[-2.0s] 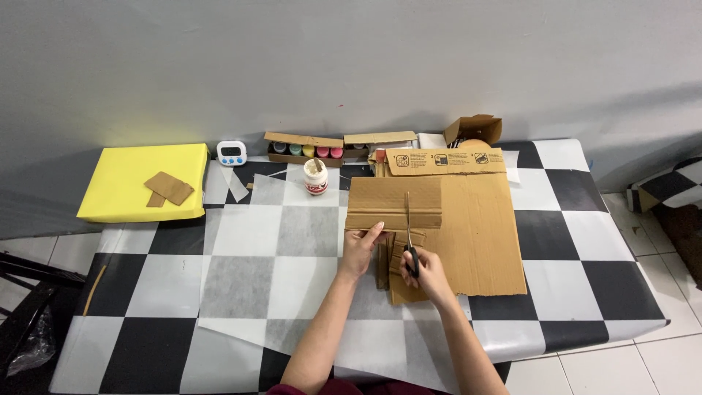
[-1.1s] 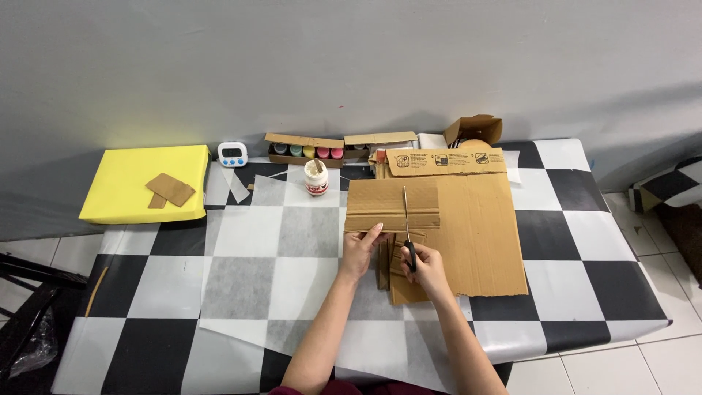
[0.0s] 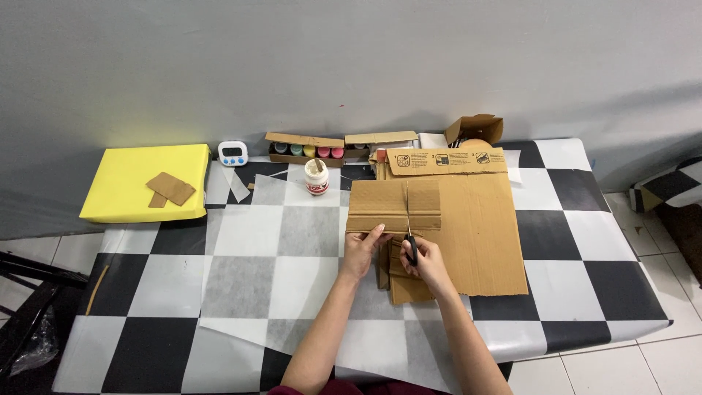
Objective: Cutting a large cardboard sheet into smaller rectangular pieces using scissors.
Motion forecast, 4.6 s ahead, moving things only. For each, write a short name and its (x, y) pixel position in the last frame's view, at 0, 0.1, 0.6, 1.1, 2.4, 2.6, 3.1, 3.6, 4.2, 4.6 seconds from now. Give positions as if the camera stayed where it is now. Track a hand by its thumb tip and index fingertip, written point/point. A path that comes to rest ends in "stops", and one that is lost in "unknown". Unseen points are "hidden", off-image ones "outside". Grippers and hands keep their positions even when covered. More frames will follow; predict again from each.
black-handled scissors: (410, 232) (412, 230) (413, 226) (413, 225) (439, 214) (436, 214) (406, 261) (394, 257) stops
left hand: (384, 228)/(379, 217) (386, 228)/(382, 218) (389, 229)/(384, 219) (388, 229)/(384, 220) (377, 224)/(375, 216) (372, 221)/(370, 214) (368, 219)/(367, 211) (377, 223)/(376, 214) stops
right hand: (402, 240)/(402, 252) (404, 237)/(402, 250) (406, 234)/(404, 248) (403, 233)/(404, 248) (408, 229)/(419, 225) (411, 229)/(417, 225) (392, 284)/(396, 276) (380, 275)/(383, 270) stops

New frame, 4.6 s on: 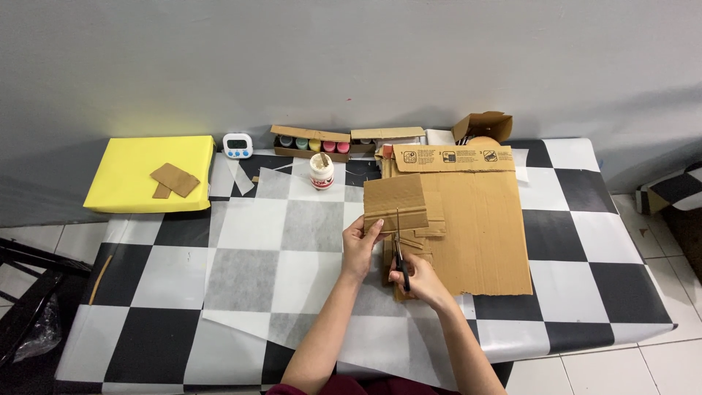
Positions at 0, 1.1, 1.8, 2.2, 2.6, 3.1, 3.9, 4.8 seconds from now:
black-handled scissors: (398, 253) (399, 252) (402, 249) (407, 241) (407, 240) (409, 234) (409, 230) (462, 208)
left hand: (383, 221)/(380, 211) (381, 220)/(378, 209) (384, 222)/(382, 211) (389, 224)/(388, 213) (387, 225)/(386, 215) (392, 226)/(393, 217) (396, 227)/(395, 216) (378, 219)/(383, 220)
right hand: (386, 274)/(391, 267) (391, 266)/(397, 277) (393, 259)/(401, 271) (397, 250)/(402, 260) (397, 250)/(405, 262) (398, 242)/(404, 252) (398, 237)/(403, 248) (435, 221)/(449, 219)

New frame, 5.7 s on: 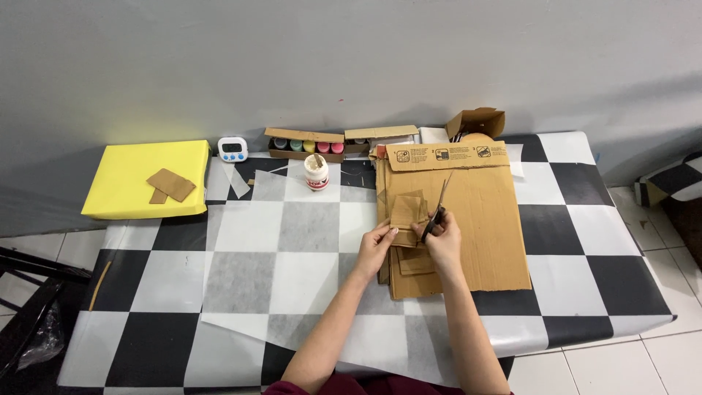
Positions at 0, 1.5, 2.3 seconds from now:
black-handled scissors: (438, 210) (434, 225) (385, 212)
stack of small cardboard rectangles: (415, 257) (391, 244) (356, 226)
left hand: (398, 230)/(400, 221) (383, 227)/(384, 210) (360, 226)/(355, 200)
right hand: (411, 227)/(431, 215) (413, 239)/(433, 222) (374, 232)/(386, 207)

